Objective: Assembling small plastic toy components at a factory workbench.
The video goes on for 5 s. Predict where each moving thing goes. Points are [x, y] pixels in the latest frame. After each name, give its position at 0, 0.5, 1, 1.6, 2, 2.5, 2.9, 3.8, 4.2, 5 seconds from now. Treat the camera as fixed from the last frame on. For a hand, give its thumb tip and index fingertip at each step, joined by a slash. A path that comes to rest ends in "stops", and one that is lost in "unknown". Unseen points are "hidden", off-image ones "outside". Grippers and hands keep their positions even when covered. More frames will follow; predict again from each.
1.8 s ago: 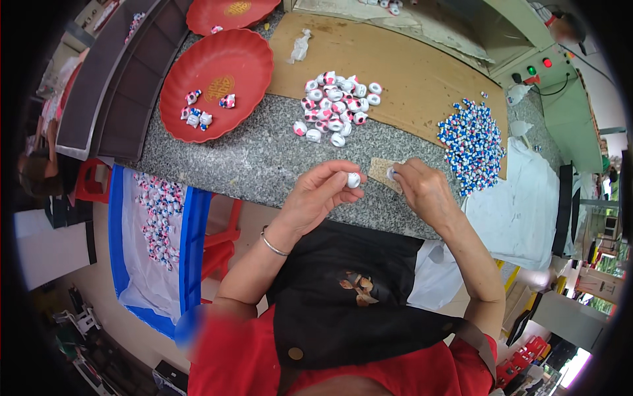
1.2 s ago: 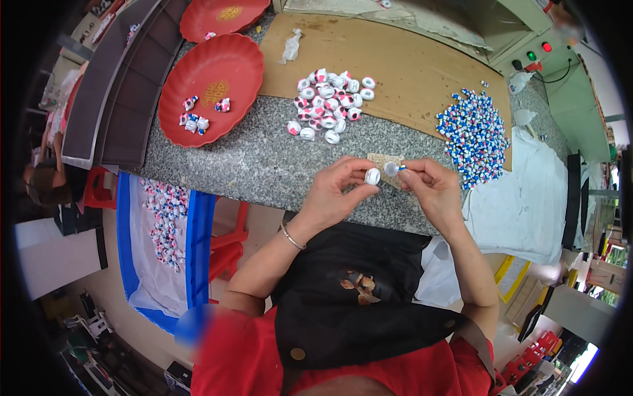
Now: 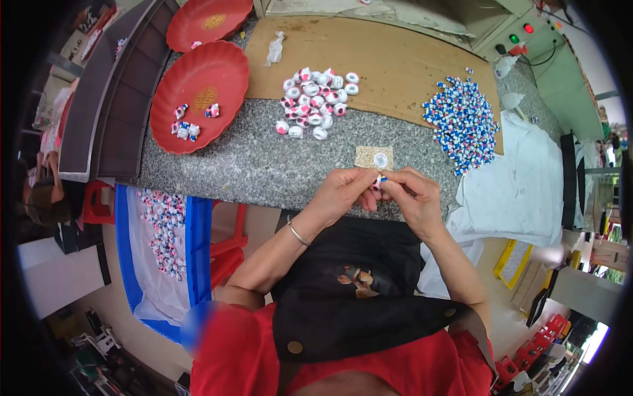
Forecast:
white and pink toy head: [376, 183] [194, 125] [203, 130] stops
small blue toy body: [383, 179] [201, 116] [204, 124] stops
white and pink toy head: [351, 89] [351, 89] [353, 91] [348, 141] [329, 187] [337, 178] [353, 172] [370, 192] [302, 155] [192, 74]
small blue toy body: hidden hidden [424, 129] [417, 166] [416, 168] [396, 165] [381, 162] [377, 191] [313, 152] [197, 72]
white and pink toy head: [319, 133] [319, 133] [319, 133] [319, 133] [319, 133] [319, 133] [319, 133] [319, 133] [319, 133] [328, 121]
left hand: [373, 174]/[384, 184] [203, 128]/[198, 116] [348, 99]/[348, 92] [353, 152]/[357, 138] [331, 198]/[333, 177] [337, 190]/[341, 166] [356, 184]/[356, 163] [364, 193]/[379, 186] [307, 160]/[314, 144] [317, 144]/[330, 131]
right hand: [385, 185]/[380, 175] [427, 132]/[426, 121] [425, 137]/[422, 131] [420, 175]/[417, 166] [418, 172]/[417, 166] [386, 168]/[384, 162] [388, 165]/[386, 160] [379, 199]/[373, 187] [442, 181]/[440, 170] [426, 179]/[427, 171]

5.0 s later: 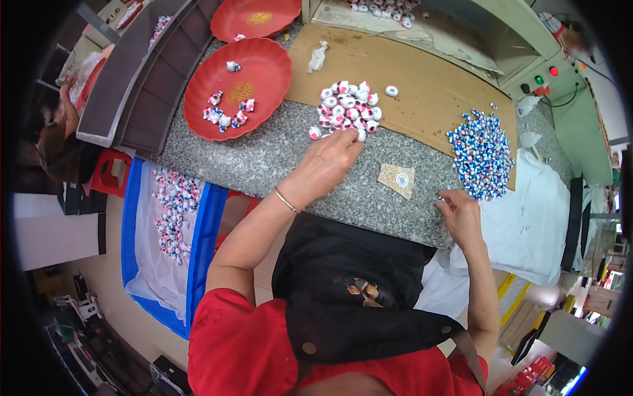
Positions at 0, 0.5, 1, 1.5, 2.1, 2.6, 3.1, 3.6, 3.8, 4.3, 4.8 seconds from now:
white and pink toy head: [360, 135] [365, 140] [363, 187] [391, 193] [388, 201] [227, 121] [226, 128] stops
small blue toy body: [439, 199] [412, 184] [403, 181] [402, 192] [394, 200] [234, 114] [233, 127] stops
white and pink toy head: hidden hidden [365, 140] [365, 140] [365, 140] [365, 140] [373, 130] [375, 179] [362, 185] [361, 179] [382, 187]
small blue toy body: hidden hidden hidden hidden hidden [452, 136] [424, 180] [429, 189] [426, 193] [416, 190] [405, 186]
left hand: [345, 155]/[359, 145] [342, 156]/[360, 144] [363, 198]/[369, 176] [387, 202]/[394, 183] [381, 197]/[394, 192] [230, 122]/[230, 108] [365, 152]/[367, 139] [372, 187]/[381, 170] [360, 195]/[368, 176] [361, 191]/[366, 169] [380, 197]/[385, 177]
right hand: [441, 204]/[442, 197] [416, 190]/[415, 182] [409, 185]/[408, 180] [405, 198]/[401, 189] [399, 204]/[394, 193] [454, 139]/[453, 135] [429, 182]/[423, 174] [430, 193]/[430, 186] [429, 196]/[430, 191] [409, 186]/[408, 181] [410, 188]/[407, 184]

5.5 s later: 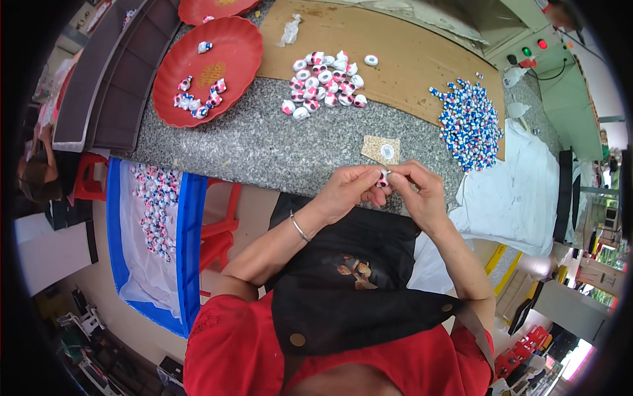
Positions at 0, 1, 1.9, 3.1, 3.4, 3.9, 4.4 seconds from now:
white and pink toy head: [382, 178] [196, 95] hidden hidden hidden hidden hidden
small blue toy body: [388, 174] [207, 94] hidden hidden hidden hidden hidden
white and pink toy head: [371, 60] [371, 60] [410, 96] [343, 161] [349, 157] [371, 167] [369, 177]
small blue toy body: hidden [435, 94] hidden [387, 154] [389, 152] [386, 164] [376, 178]
left hand: [375, 173]/[392, 172] [216, 97]/[211, 82] [407, 109]/[410, 97] [338, 166]/[347, 144] [346, 166]/[352, 146] [366, 175]/[373, 156] [364, 173]/[377, 171]
right hand: [394, 175]/[387, 171] [436, 99]/[435, 90] [432, 174]/[430, 167] [393, 160]/[391, 153] [396, 157]/[395, 150] [390, 168]/[386, 163] [378, 184]/[380, 177]

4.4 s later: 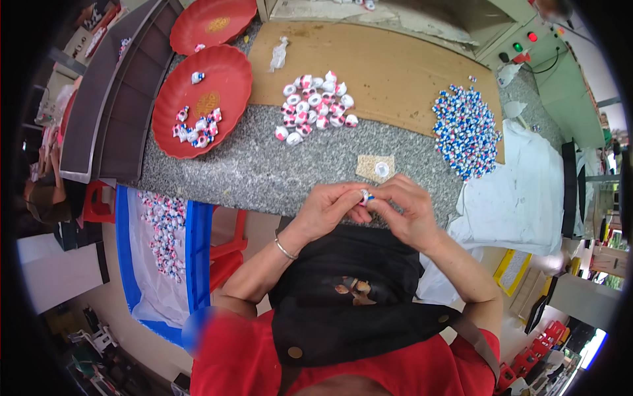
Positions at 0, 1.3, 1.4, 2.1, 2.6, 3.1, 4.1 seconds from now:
white and pink toy head: [351, 121] [359, 130] [360, 131] [349, 181] [342, 190] [341, 189] [358, 178]
small blue toy body: hidden [418, 163] [419, 169] [409, 177] [408, 178] [407, 179] [392, 170]
left hand: [358, 194]/[372, 190] [347, 128]/[357, 124] [357, 138]/[366, 129] [345, 184]/[351, 170] [335, 193]/[340, 181] [337, 194]/[345, 178] [359, 189]/[359, 169]
right hand: [371, 204]/[372, 197] [427, 165]/[423, 159] [422, 174]/[418, 167] [413, 184]/[410, 174] [417, 193]/[416, 185] [411, 184]/[409, 176] [393, 176]/[390, 166]

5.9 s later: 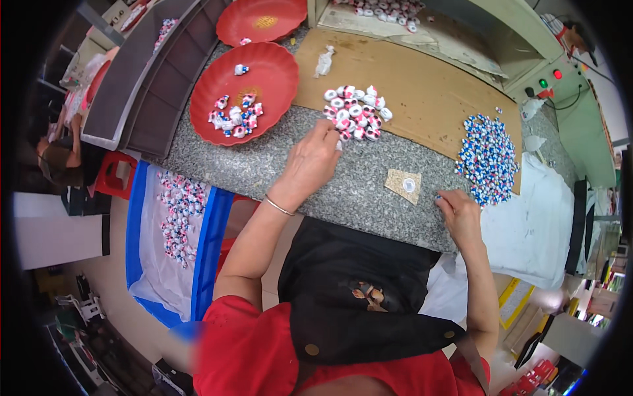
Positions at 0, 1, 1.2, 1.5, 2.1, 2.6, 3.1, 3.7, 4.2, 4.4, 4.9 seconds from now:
white and pink toy head: [338, 146] [376, 195] [381, 189] [396, 203] [397, 208] [246, 124] [264, 115] stops
small blue toy body: [438, 197] [407, 186] [413, 182] [406, 201] [402, 209] [254, 118] [272, 106] stops
white and pink toy head: [324, 134] [324, 134] [324, 134] [324, 134] [324, 134] [324, 134] [327, 129] [336, 167] [349, 175] [359, 197] [380, 191]
small blue toy body: hidden hidden hidden hidden hidden [458, 171] [441, 190] [434, 189] [409, 185] stops
left hand: [336, 151]/[335, 137] [376, 204]/[381, 186] [382, 201]/[385, 183] [394, 211]/[397, 193] [392, 205]/[403, 203] [256, 125]/[252, 112] [328, 142]/[330, 129] [341, 178]/[342, 157] [349, 182]/[355, 167] [353, 197]/[365, 184] [380, 205]/[383, 184]
right hand: [440, 200]/[441, 193] [413, 189]/[413, 183] [417, 188]/[417, 178] [410, 205]/[406, 199] [405, 213]/[402, 205] [459, 178]/[460, 171] [447, 195]/[443, 187] [435, 193]/[436, 187] [417, 190]/[416, 184] stops

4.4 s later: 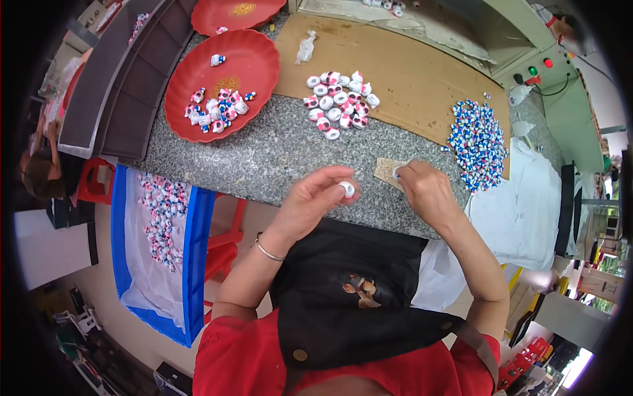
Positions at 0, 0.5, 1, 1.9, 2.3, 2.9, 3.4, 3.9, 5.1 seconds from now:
white and pink toy head: [241, 107] [241, 107] [241, 107] [241, 107] [241, 107] [241, 107] [241, 107] [241, 107] [229, 101]
small blue toy body: [250, 96] [250, 96] [250, 96] [250, 96] [250, 95] [251, 94] [366, 156] [430, 172] [440, 182]
white and pink toy head: [346, 189] [368, 181] [389, 199] [207, 82] [205, 69] stops
small blue toy body: [398, 175] [397, 172] [400, 199] [217, 75] [208, 68] stops
left hand: [339, 189]/[351, 175] [368, 195]/[370, 173] [382, 206]/[393, 188] [216, 89]/[213, 76] [241, 98]/[239, 89] [245, 100]/[245, 84] [359, 168]/[348, 133] [422, 183]/[420, 149] [232, 107]/[235, 94]
right hand: [405, 178]/[404, 174] [403, 177]/[403, 170] [401, 203]/[399, 195] [411, 187]/[407, 173] [424, 198]/[421, 190] [425, 207]/[423, 198] [380, 175]/[373, 164] [435, 178]/[432, 173] [446, 185]/[449, 183]

